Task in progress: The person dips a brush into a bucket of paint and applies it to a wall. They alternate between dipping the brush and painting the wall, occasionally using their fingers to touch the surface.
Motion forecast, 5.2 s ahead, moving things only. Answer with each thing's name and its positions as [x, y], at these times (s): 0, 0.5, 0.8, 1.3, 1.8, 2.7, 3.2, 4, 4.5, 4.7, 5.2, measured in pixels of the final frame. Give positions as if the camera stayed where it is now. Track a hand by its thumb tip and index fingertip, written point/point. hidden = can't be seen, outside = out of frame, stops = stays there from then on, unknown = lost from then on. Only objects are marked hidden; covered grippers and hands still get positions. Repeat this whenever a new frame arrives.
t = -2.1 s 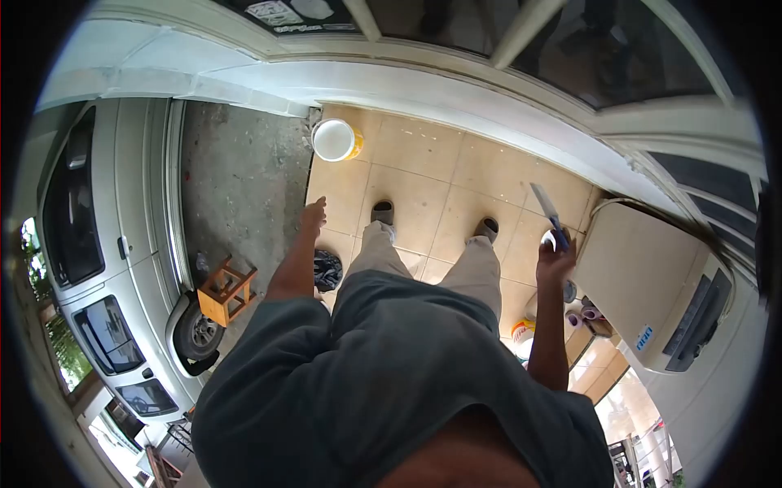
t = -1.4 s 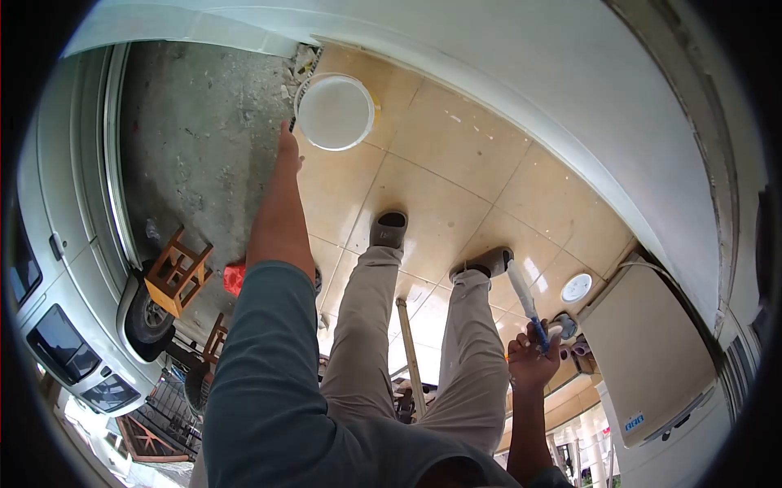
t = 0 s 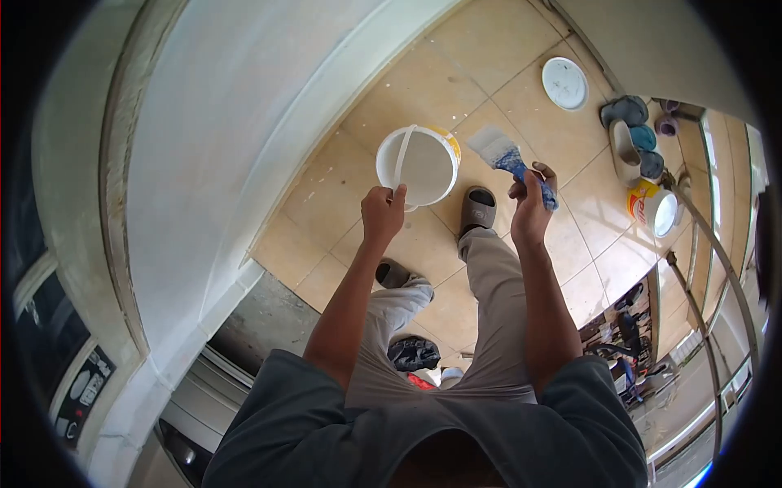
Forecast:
blue-handled paintbrush: [513, 163] [534, 166] [461, 193] [434, 144] [441, 135] [437, 141] [429, 146] [435, 149] [439, 151] [457, 157] [471, 143]
open white and yellow paint bucket: [418, 165] [446, 153] [438, 158] stops
left hand: [403, 185]/[395, 201] [414, 140]/[404, 146] [378, 143]/[382, 148] [218, 335]/[189, 327] [88, 231]/[76, 231] [66, 221]/[51, 212] [71, 218]/[51, 200] unknown
right hand: [532, 172]/[532, 167] [532, 165]/[539, 163] [464, 192]/[466, 185] [437, 150]/[434, 143] [446, 145]/[439, 137] [432, 149]/[436, 142] [433, 151]/[427, 144] unknown

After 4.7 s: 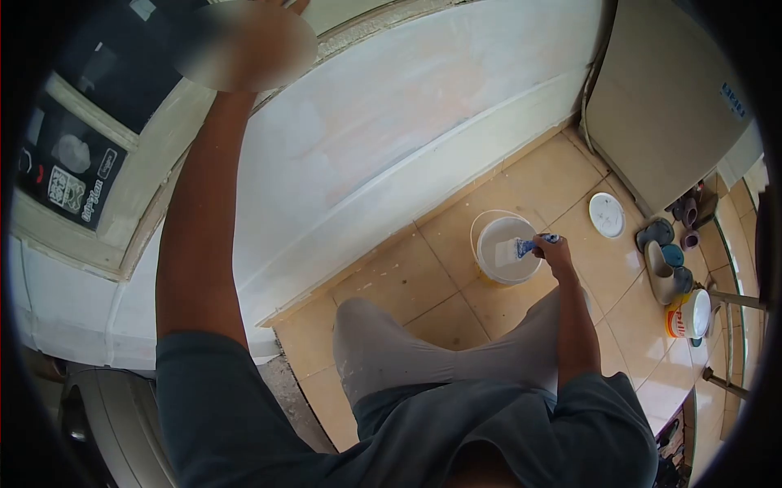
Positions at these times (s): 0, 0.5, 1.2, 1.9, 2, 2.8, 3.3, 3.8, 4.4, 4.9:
blue-handled paintbrush: [524, 248] [534, 243] [539, 226] [371, 95] [406, 76] [380, 95] [355, 106] [530, 44] [309, 179] [444, 79]
left hand: [292, 26]/[299, 1] [258, 23]/[280, 4] [255, 29]/[277, 6] [254, 32]/[278, 7] [254, 31]/[277, 7] [257, 27]/[277, 6] [258, 28]/[278, 7] [257, 26]/[279, 6] [257, 29]/[272, 13] [258, 28]/[271, 12]
right hand: [535, 236]/[535, 239] [557, 235]/[556, 240] [564, 214]/[560, 218] [395, 99]/[397, 94] [424, 85]/[426, 79] [397, 109]/[398, 97] [375, 115]/[374, 106] [535, 53]/[537, 48] [329, 189]/[325, 176] [459, 88]/[460, 82]

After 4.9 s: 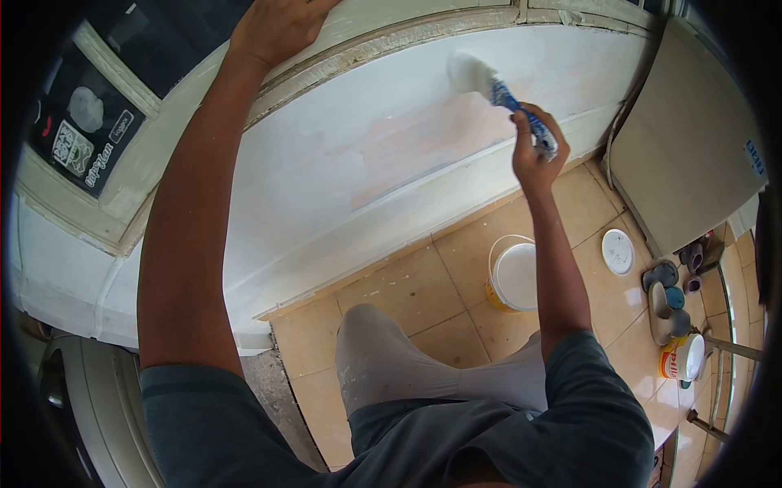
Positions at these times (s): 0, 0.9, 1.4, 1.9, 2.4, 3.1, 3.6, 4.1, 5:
blue-handled paintbrush: [505, 100] [381, 192] [552, 113] [477, 138] [366, 146] [344, 151] [405, 145] [514, 125] [371, 163]
right hand: [518, 113]/[520, 106] [398, 209]/[395, 195] [557, 123]/[559, 118] [484, 148]/[485, 139] [384, 157]/[382, 148] [356, 175]/[349, 160] [422, 156]/[420, 147] [517, 139]/[521, 131] [386, 175]/[385, 165]

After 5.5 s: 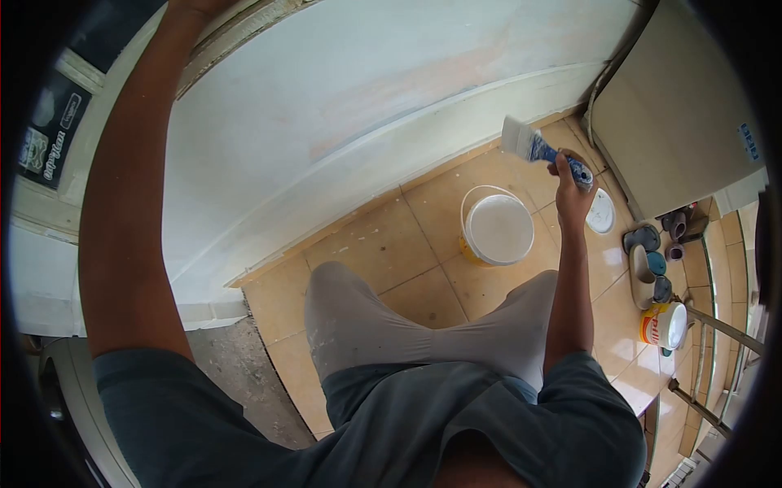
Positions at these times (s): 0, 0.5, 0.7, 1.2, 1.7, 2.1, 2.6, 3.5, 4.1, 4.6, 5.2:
blue-handled paintbrush: [544, 151] [495, 232] [496, 224] [501, 217] [487, 228] [487, 229] [521, 225] [538, 229] [541, 228] [540, 222] [438, 118]
right hand: [559, 158]/[558, 153] [489, 236]/[491, 231] [495, 233]/[493, 226] [502, 223]/[499, 215] [488, 229]/[486, 221] [488, 235]/[483, 227] [530, 218]/[530, 219] [557, 212]/[555, 217] [560, 213]/[557, 217] [561, 207]/[558, 211] [452, 139]/[453, 130]

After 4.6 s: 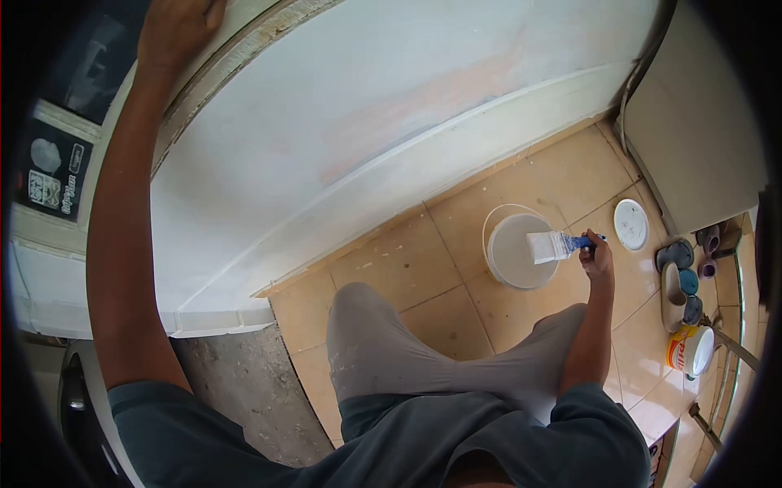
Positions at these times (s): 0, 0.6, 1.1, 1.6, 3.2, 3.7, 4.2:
blue-handled paintbrush: [567, 244] [446, 143] [489, 121] [455, 150] hidden hidden hidden
right hand: [590, 228]/[586, 233] [462, 166]/[464, 156] [498, 138]/[500, 133] [465, 162]/[466, 154] unknown

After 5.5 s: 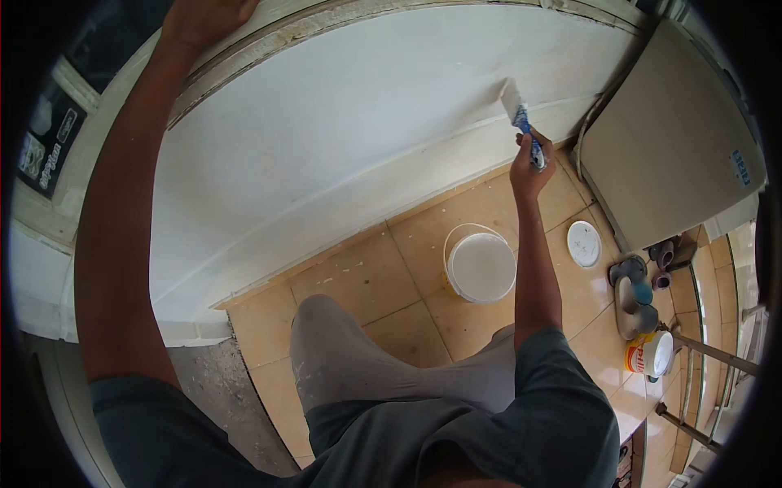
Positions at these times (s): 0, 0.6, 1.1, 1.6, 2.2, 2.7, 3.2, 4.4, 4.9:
blue-handled paintbrush: [522, 121] [449, 131] [376, 148] [337, 149] [441, 120] [515, 124] [464, 151] [379, 233] hidden

